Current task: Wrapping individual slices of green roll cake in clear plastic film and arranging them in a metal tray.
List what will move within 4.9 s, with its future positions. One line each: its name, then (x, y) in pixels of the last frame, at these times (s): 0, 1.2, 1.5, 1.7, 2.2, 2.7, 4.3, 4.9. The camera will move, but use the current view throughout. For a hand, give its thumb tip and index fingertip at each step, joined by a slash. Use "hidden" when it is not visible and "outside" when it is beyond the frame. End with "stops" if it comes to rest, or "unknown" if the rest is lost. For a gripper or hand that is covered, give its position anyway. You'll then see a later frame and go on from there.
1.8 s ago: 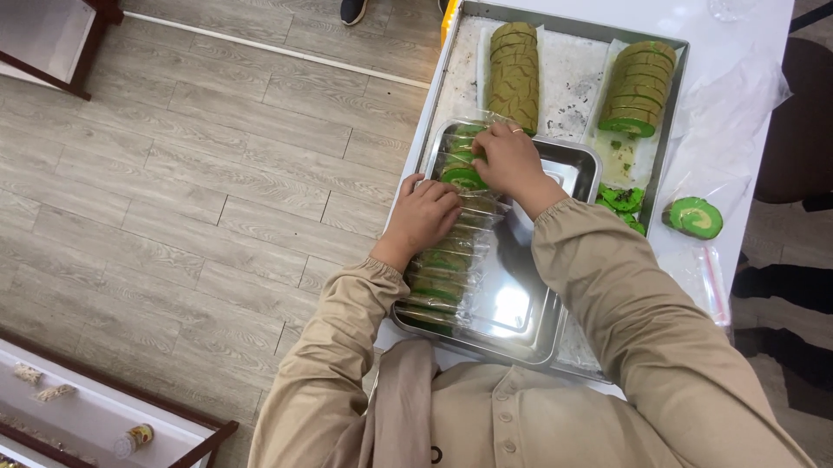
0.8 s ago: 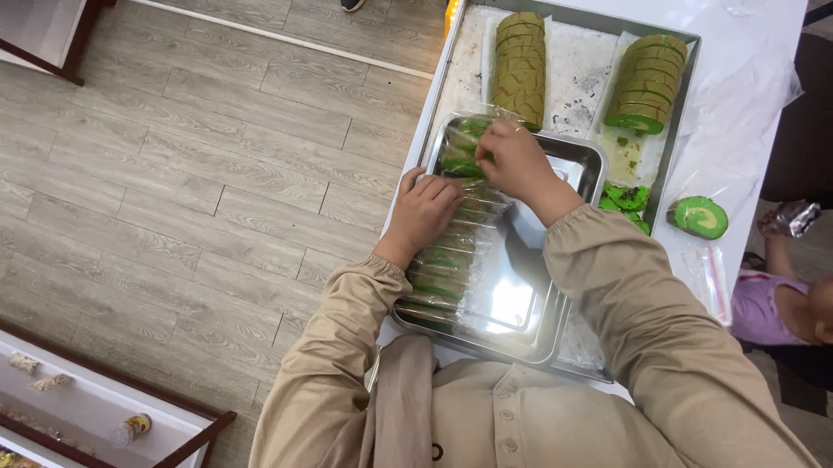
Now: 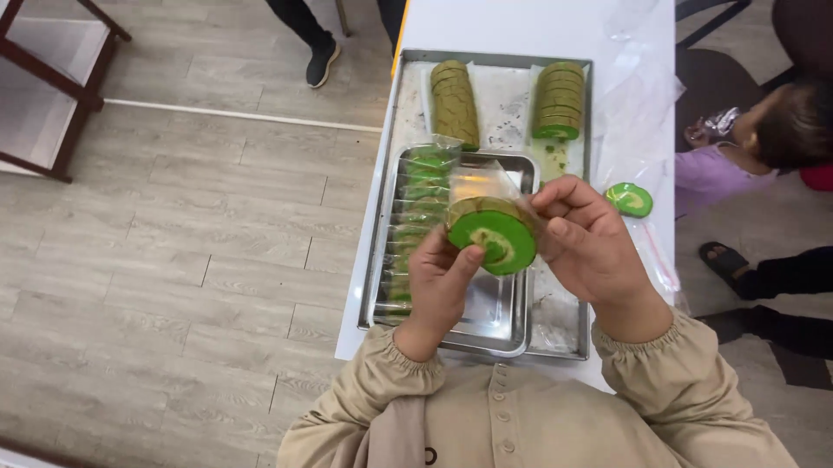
green roll cake slice in clear wrapper: (492, 235) (582, 413) (575, 400) (571, 389) (544, 335) (528, 322) (566, 449) (577, 353)
left hand: (482, 246)/(478, 226) (587, 380)/(598, 350) (557, 340)/(576, 331) (540, 326)/(560, 327) (480, 285)/(497, 289) (475, 286)/(486, 278) (498, 340)/(512, 334) (543, 306)/(537, 282)
right hand: (549, 218)/(540, 205) (625, 365)/(616, 360) (616, 365)/(615, 359) (620, 351)/(619, 346) (674, 306)/(671, 306) (625, 322)/(673, 253) outside (669, 345)/(693, 286)

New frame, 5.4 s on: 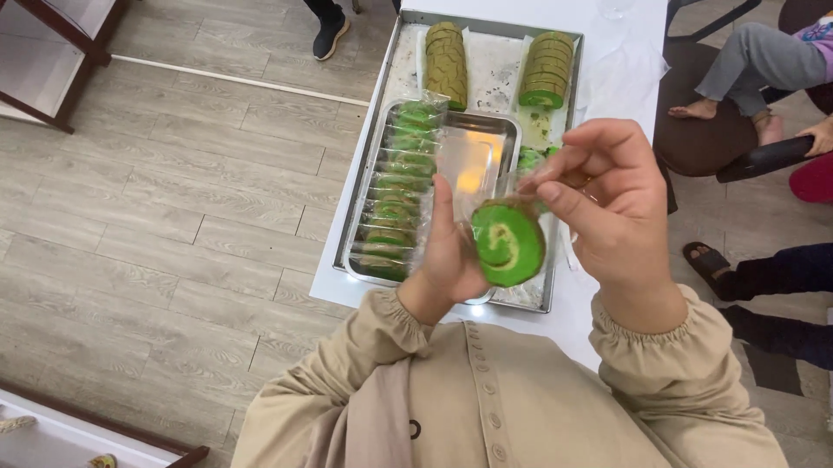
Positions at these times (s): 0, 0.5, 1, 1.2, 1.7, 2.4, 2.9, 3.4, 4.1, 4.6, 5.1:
green roll cake slice in clear wrapper: (508, 242) (487, 222) (451, 234) (449, 235) (458, 244) (465, 246) (460, 233) (461, 218) (461, 220) (448, 195) (450, 192)
left hand: (435, 175)/(536, 184) (415, 180)/(490, 164) (436, 189)/(450, 203) (434, 191)/(442, 205) (460, 197)/(450, 202) (475, 198)/(475, 197) (466, 194)/(471, 194) (477, 220)/(470, 163) (461, 207)/(465, 154) (453, 201)/(464, 143) (452, 175)/(454, 116)
right hand: (543, 183)/(569, 144) (558, 145)/(584, 104) (479, 264)/(490, 221) (473, 275)/(489, 220) (489, 227)/(506, 196) (511, 231)/(511, 236) (516, 226)/(516, 232) (510, 232)/(506, 237) (529, 232)/(514, 223) (516, 221)/(537, 187) (500, 234)/(511, 204)

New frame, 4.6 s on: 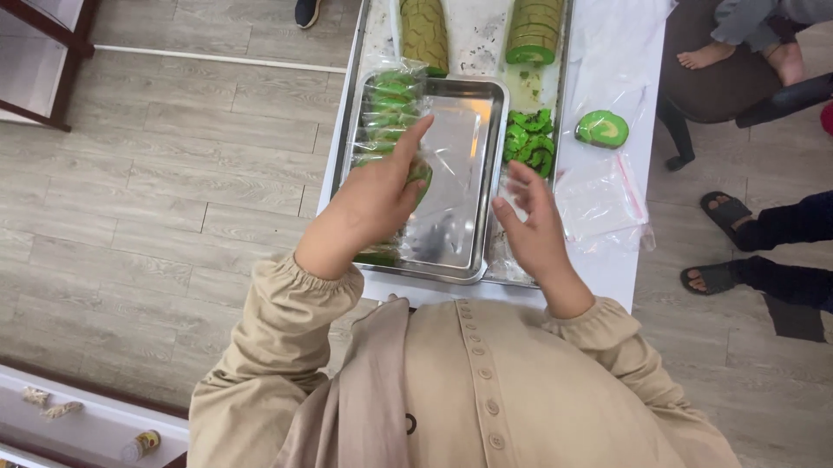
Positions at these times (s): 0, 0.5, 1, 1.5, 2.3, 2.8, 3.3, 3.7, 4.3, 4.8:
green roll cake slice in clear wrapper: (414, 179) (413, 177) (425, 201) (434, 225) (438, 237) (436, 242) (418, 238) (416, 206) (483, 205) (472, 195)
left hand: (420, 185)/(427, 119) (412, 159)/(409, 90) (407, 187)/(396, 109) (418, 208)/(414, 121) (425, 221)/(421, 128) (425, 223)/(422, 135) (411, 220)/(410, 135) (392, 199)/(394, 138) (429, 188)/(437, 169) (396, 175)/(394, 163)
right hand: (496, 198)/(517, 158) (478, 214)/(489, 180) (506, 228)/(514, 184) (549, 296)/(491, 237) (636, 288)/(520, 228) (525, 222)/(483, 208) (549, 174)/(506, 163) (498, 250)/(483, 192) (524, 175)/(525, 173) (559, 158)/(555, 155)

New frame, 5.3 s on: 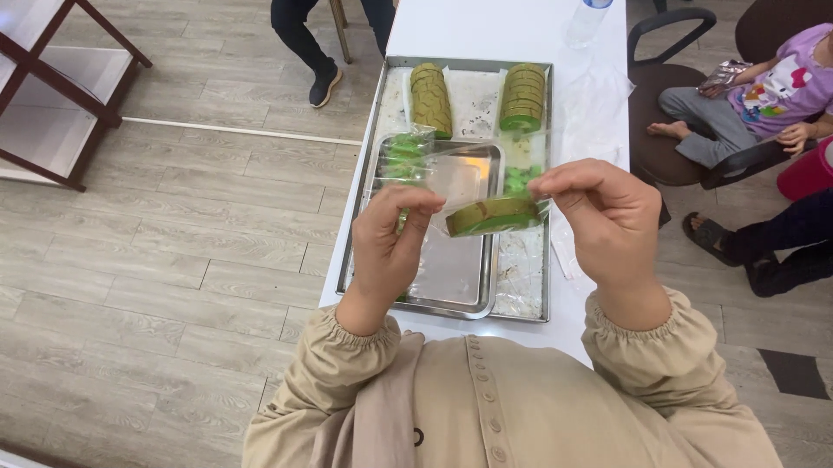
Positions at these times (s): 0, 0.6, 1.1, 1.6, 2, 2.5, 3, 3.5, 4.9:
green roll cake slice in clear wrapper: (493, 216) (497, 231) (461, 252) (426, 234) (435, 209) (437, 190) (442, 191) (437, 199) (408, 215)
left hand: (427, 199)/(437, 201) (425, 237)/(423, 172) (457, 234)/(460, 211) (427, 216)/(423, 209) (451, 215)/(439, 182) (449, 189)/(441, 144) (456, 198)/(442, 137) (448, 200)/(438, 132) (394, 200)/(462, 159)
right hand: (553, 177)/(547, 189) (546, 197)/(543, 182) (516, 200)/(516, 171) (492, 222)/(503, 194) (492, 241)/(498, 208) (520, 227)/(510, 212) (484, 275)/(472, 230) (475, 282)/(470, 242) (554, 255)/(550, 233)

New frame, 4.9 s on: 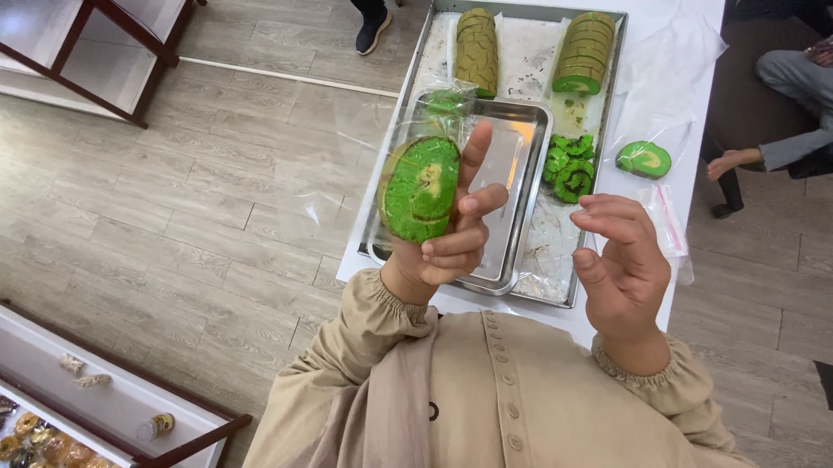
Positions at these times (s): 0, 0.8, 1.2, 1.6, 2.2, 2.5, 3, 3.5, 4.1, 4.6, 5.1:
green roll cake slice in clear wrapper: (420, 189) (427, 204) (428, 181) (435, 167) (428, 166) (426, 169) (404, 167) (378, 193) (475, 241) (508, 202) (494, 205)
left hand: (406, 171)/(487, 129) (407, 185)/(456, 170) (431, 171)/(432, 140) (449, 155)/(432, 137) (440, 153)/(430, 134) (438, 148)/(426, 135) (404, 144)/(409, 132) (392, 175)/(408, 172) (481, 226)/(513, 245) (431, 187)/(477, 184) (454, 162)/(457, 150)
right hand: (582, 250)/(582, 223) (593, 254)/(597, 222) (559, 275)/(549, 228) (503, 257)/(485, 218) (512, 222)/(524, 163) (519, 226)/(529, 143) (598, 183)/(591, 190) (578, 219)/(549, 241) (543, 224)/(500, 165) (559, 166)/(532, 166) (552, 180)/(528, 173)

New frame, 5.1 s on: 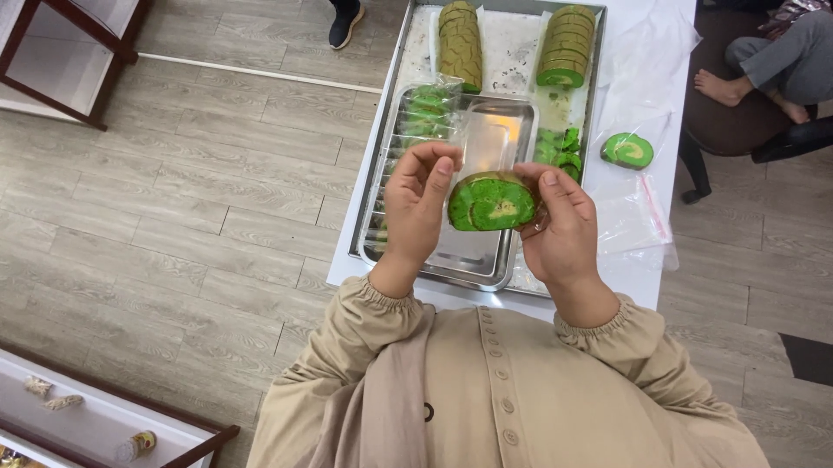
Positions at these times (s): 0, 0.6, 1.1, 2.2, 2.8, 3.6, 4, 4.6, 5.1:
green roll cake slice in clear wrapper: (492, 202) (473, 206) (472, 218) (484, 240) (467, 225) (444, 217) (480, 229) (467, 88) (423, 86)
left hand: (453, 159)/(453, 147) (450, 173)/(457, 161) (424, 163)/(432, 148) (418, 200)/(418, 215) (427, 210)/(416, 217) (453, 235)/(444, 234) (433, 140)/(432, 118) (428, 121)/(425, 116) (423, 136)/(418, 128)
right hand: (548, 174)/(523, 168) (548, 172)/(582, 151) (506, 186)/(507, 172) (556, 197)/(553, 212) (543, 205)/(529, 231) (483, 200)/(481, 205) (486, 220)/(481, 202) (467, 91)/(477, 68) (432, 79)/(431, 68)

